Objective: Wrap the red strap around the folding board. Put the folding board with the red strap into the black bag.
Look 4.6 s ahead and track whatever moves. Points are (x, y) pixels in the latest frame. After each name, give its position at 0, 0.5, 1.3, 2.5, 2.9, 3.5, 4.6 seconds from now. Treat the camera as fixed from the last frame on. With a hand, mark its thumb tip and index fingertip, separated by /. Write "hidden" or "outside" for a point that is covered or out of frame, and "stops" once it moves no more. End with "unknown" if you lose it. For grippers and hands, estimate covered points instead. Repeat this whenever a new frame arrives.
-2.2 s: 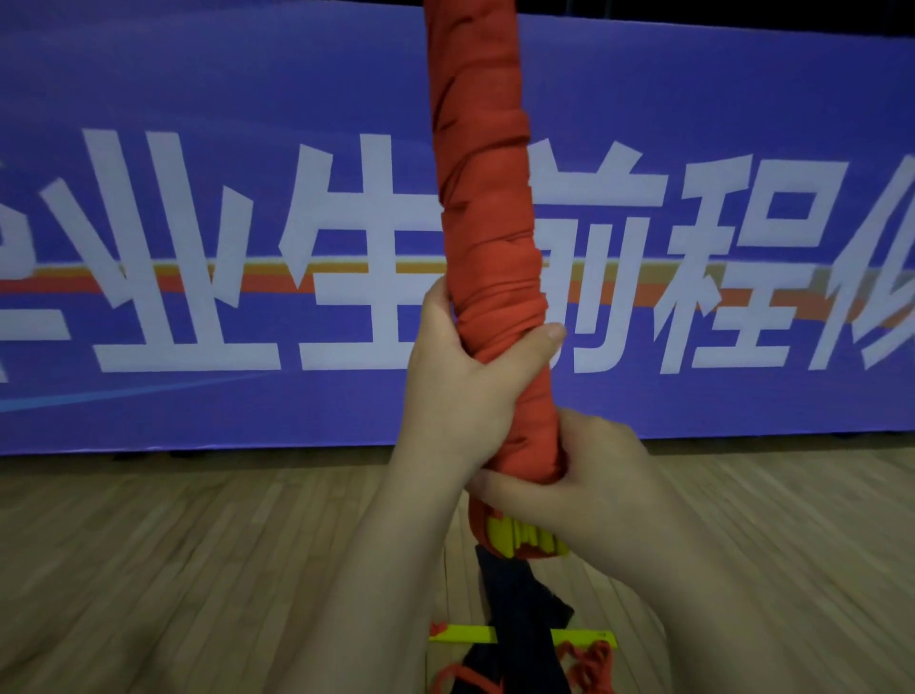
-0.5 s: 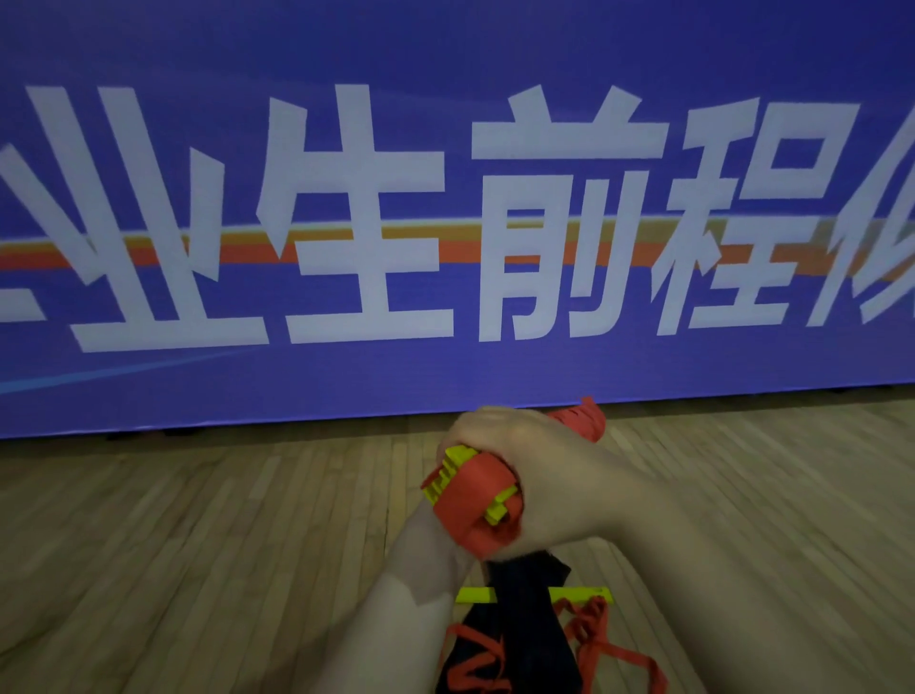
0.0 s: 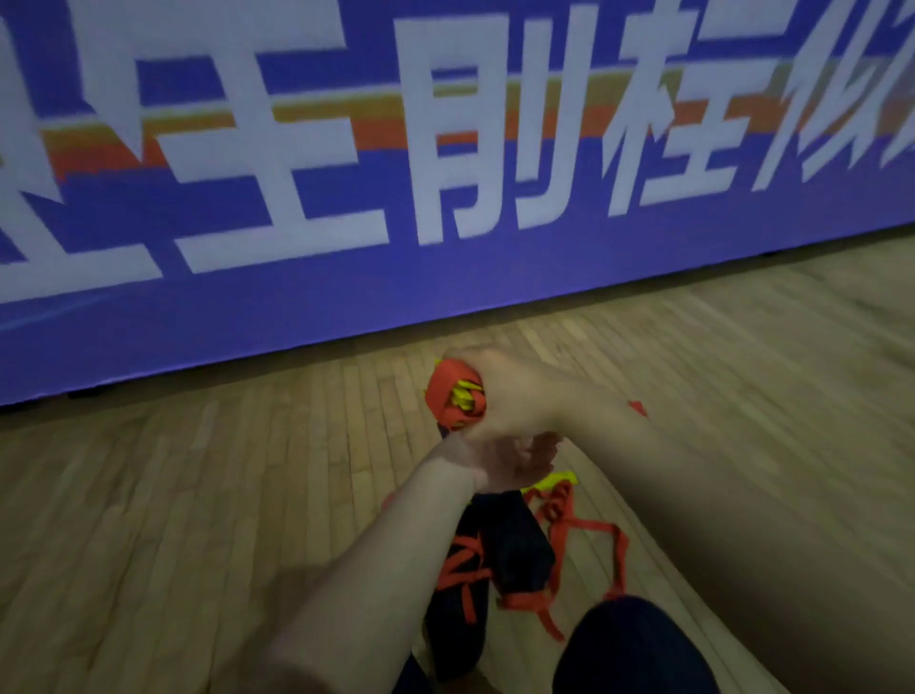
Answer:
folded yellow board wrapped in red strap: (460, 396) (518, 461) (617, 542) (583, 537) (584, 530) stops
long black bag: (512, 538) (512, 538) (488, 459) (483, 448) stops
right hand: (455, 435)/(455, 393) (509, 482)/(517, 463) (532, 557)/(530, 533) (501, 563)/(500, 538) (502, 547)/(501, 527) (500, 537)/(499, 509) (501, 520)/(505, 496)

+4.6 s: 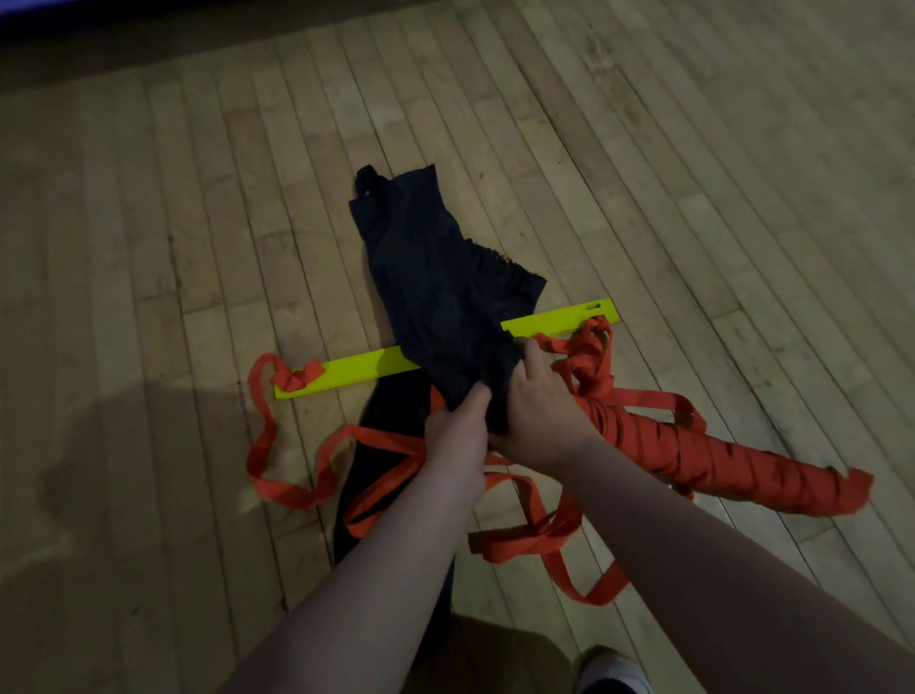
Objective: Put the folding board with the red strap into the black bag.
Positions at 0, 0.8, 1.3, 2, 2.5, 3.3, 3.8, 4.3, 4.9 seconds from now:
folded yellow board wrapped in red strap: (686, 456) (511, 391) (531, 490) (475, 511) (405, 491) (428, 411) (430, 380) (439, 375) (357, 338)
long black bag: (433, 286) (403, 272) (414, 290) (464, 236) (451, 257) (376, 265) (388, 256) (387, 252) (365, 247)
left hand: (491, 377)/(484, 382) (445, 352)/(440, 350) (510, 446)/(503, 451) (512, 453)/(481, 407) (446, 421)/(434, 399) (334, 334)/(344, 332) (437, 431)/(371, 346) (463, 473)/(404, 344) (351, 355)/(325, 358)
right hand: (481, 421)/(489, 365) (509, 435)/(534, 386) (480, 389)/(521, 335) (447, 364)/(495, 316) (490, 389)/(496, 378) (427, 351)/(418, 369) (469, 305)/(454, 323) (469, 315)/(464, 329) (426, 356)/(435, 381)

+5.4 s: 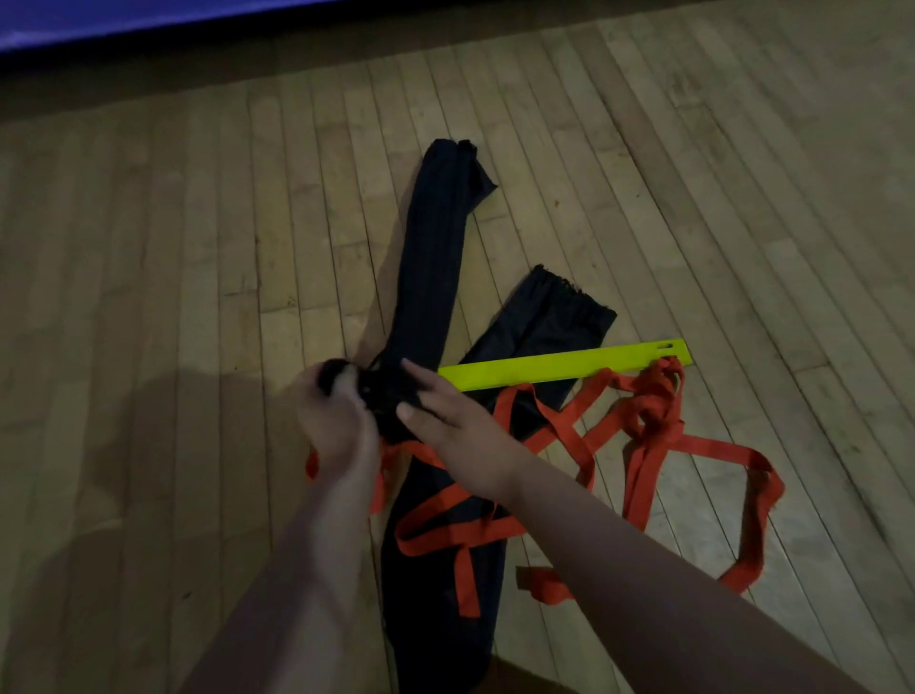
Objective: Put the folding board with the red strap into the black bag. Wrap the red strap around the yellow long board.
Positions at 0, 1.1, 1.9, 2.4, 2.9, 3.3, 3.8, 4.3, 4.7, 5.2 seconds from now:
yellow long board: (522, 371) (511, 373) (535, 416) (567, 140) hidden hidden hidden hidden hidden hidden
long red strap: (650, 429) (650, 429) (650, 429) (722, 186) hidden hidden hidden hidden hidden hidden
left hand: (345, 375)/(340, 363) (448, 400)/(448, 366) (463, 431)/(449, 396) (536, 326)/(513, 319) unknown
right hand: (399, 411)/(378, 415) (505, 443)/(507, 408) (542, 401)/(548, 411) (542, 181)/(592, 159) unknown

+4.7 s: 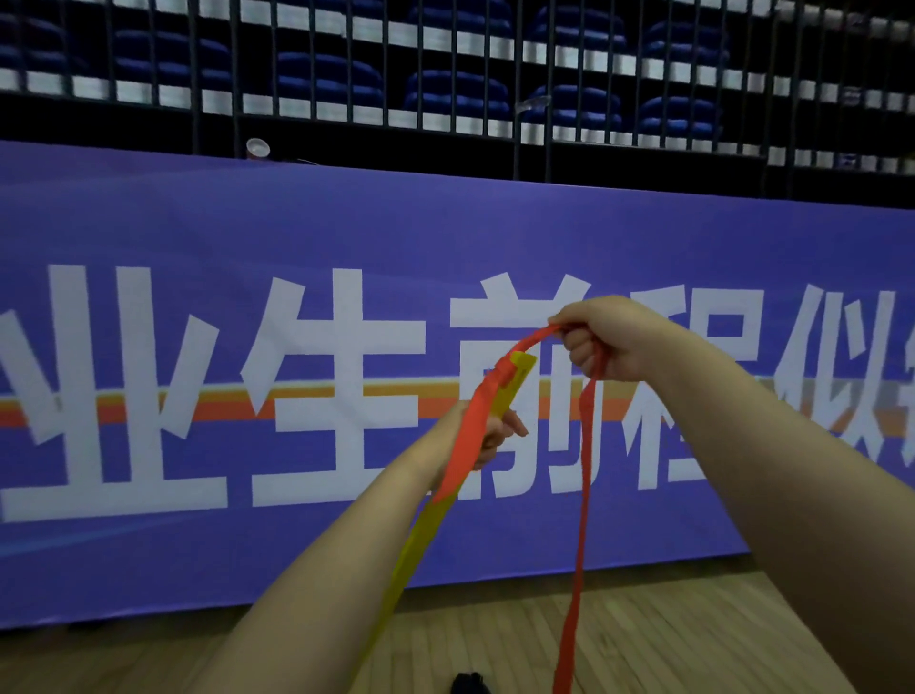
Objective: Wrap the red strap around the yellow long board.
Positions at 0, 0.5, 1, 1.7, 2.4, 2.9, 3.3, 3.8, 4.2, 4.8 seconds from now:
yellow long board: (426, 527) (418, 536) (462, 478) (401, 388) (347, 372) (358, 401) (347, 402) (401, 481) (480, 526) (474, 604)
long red strap: (586, 429) (533, 469) (466, 464) (451, 469) (452, 503) (482, 532) (496, 557) (506, 545) (499, 520) (509, 565)
left hand: (507, 435)/(522, 430) (491, 374)/(500, 407) (427, 300)/(447, 315) (443, 404)/(451, 414) (385, 371)/(389, 372) (386, 383)/(394, 384) (376, 390)/(383, 388) (402, 463)/(424, 471) (456, 460)/(465, 510) (476, 445)/(476, 417)
right hand: (551, 319)/(551, 333) (505, 397)/(499, 414) (445, 491)/(471, 492) (429, 531)/(464, 533) (476, 528)/(461, 540) (485, 536)/(459, 566) (481, 545)/(470, 569) (509, 434)/(500, 418) (490, 401)/(479, 390) (472, 428)/(492, 419)

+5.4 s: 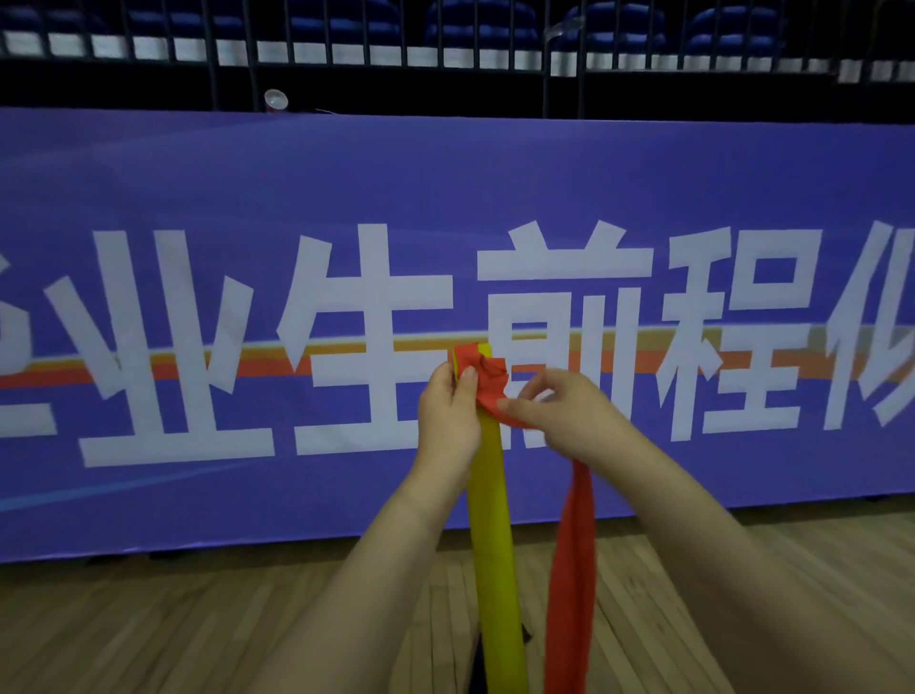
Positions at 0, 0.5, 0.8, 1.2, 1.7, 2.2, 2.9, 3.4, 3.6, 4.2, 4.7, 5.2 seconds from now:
yellow long board: (492, 529) (473, 507) (467, 493) (504, 497) (443, 469) (459, 483) (460, 487) (455, 492) (467, 493) (458, 493) (504, 503) (478, 524)
long red strap: (576, 508) (574, 478) (546, 479) (553, 469) (551, 456) (556, 449) (557, 460) (573, 450) (573, 451) (564, 465) (575, 476) (562, 503)
left hand: (467, 362)/(486, 362) (441, 328)/(464, 313) (448, 327)/(455, 306) (423, 327)/(444, 308) (439, 285)/(446, 278) (479, 303)/(518, 316) (464, 342)/(471, 351) (464, 344)/(479, 360) (463, 348)/(498, 386) (463, 359)/(490, 388) (503, 394)/(522, 406) (497, 422)/(537, 458)
right hand: (495, 395)/(516, 407) (516, 357)/(518, 383) (496, 380)/(487, 402) (491, 374)/(500, 376) (515, 349)/(531, 359) (491, 332)/(483, 291) (480, 337)/(480, 368) (506, 348)/(511, 356) (492, 357)/(481, 333) (507, 349)/(492, 341) (485, 357)/(509, 360) (495, 418)/(467, 391)

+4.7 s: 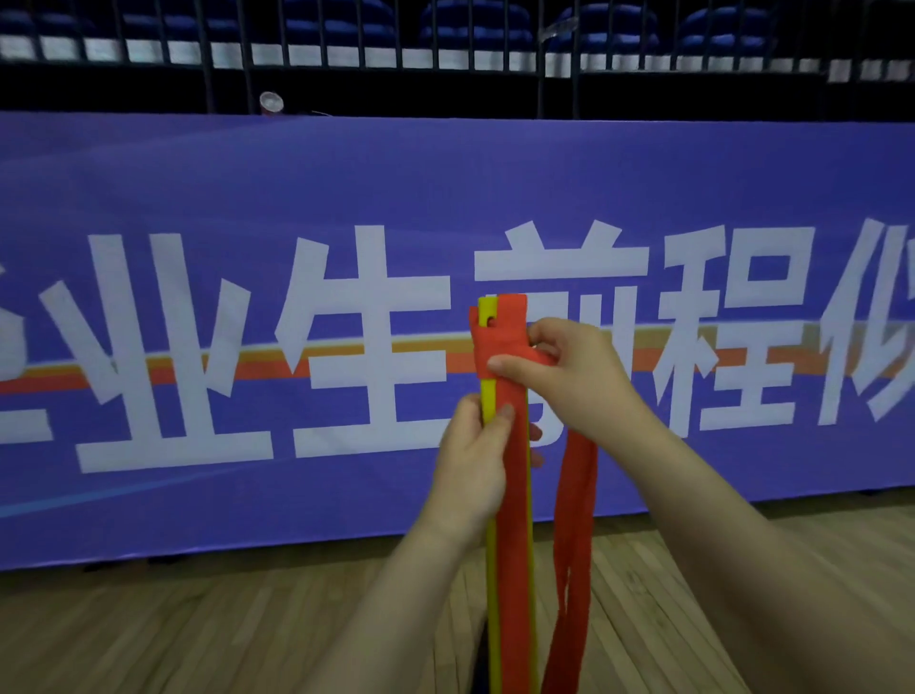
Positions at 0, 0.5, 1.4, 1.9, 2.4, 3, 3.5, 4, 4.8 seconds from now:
yellow long board: (508, 501) (484, 521) (498, 566) (506, 568) (488, 599) (495, 569) (530, 576) (499, 574) (525, 560)
long red strap: (578, 472) (566, 499) (581, 551) (596, 582) (585, 596) (599, 581) (602, 598) (588, 609) (578, 621)
left hand: (506, 393)/(524, 405) (501, 420)/(541, 454) (504, 448)/(522, 462) (501, 455)/(541, 484) (509, 527)/(545, 528) (477, 490)/(506, 513) (528, 505)/(539, 512) (517, 539)/(542, 548) (517, 563)/(559, 589)
right hand: (487, 357)/(511, 359) (500, 415)/(471, 389) (480, 426)/(510, 437) (500, 426)/(517, 431) (507, 497)/(492, 434) (534, 460)/(528, 449) (496, 456)/(538, 478) (515, 507)/(500, 472) (533, 531)/(486, 506)

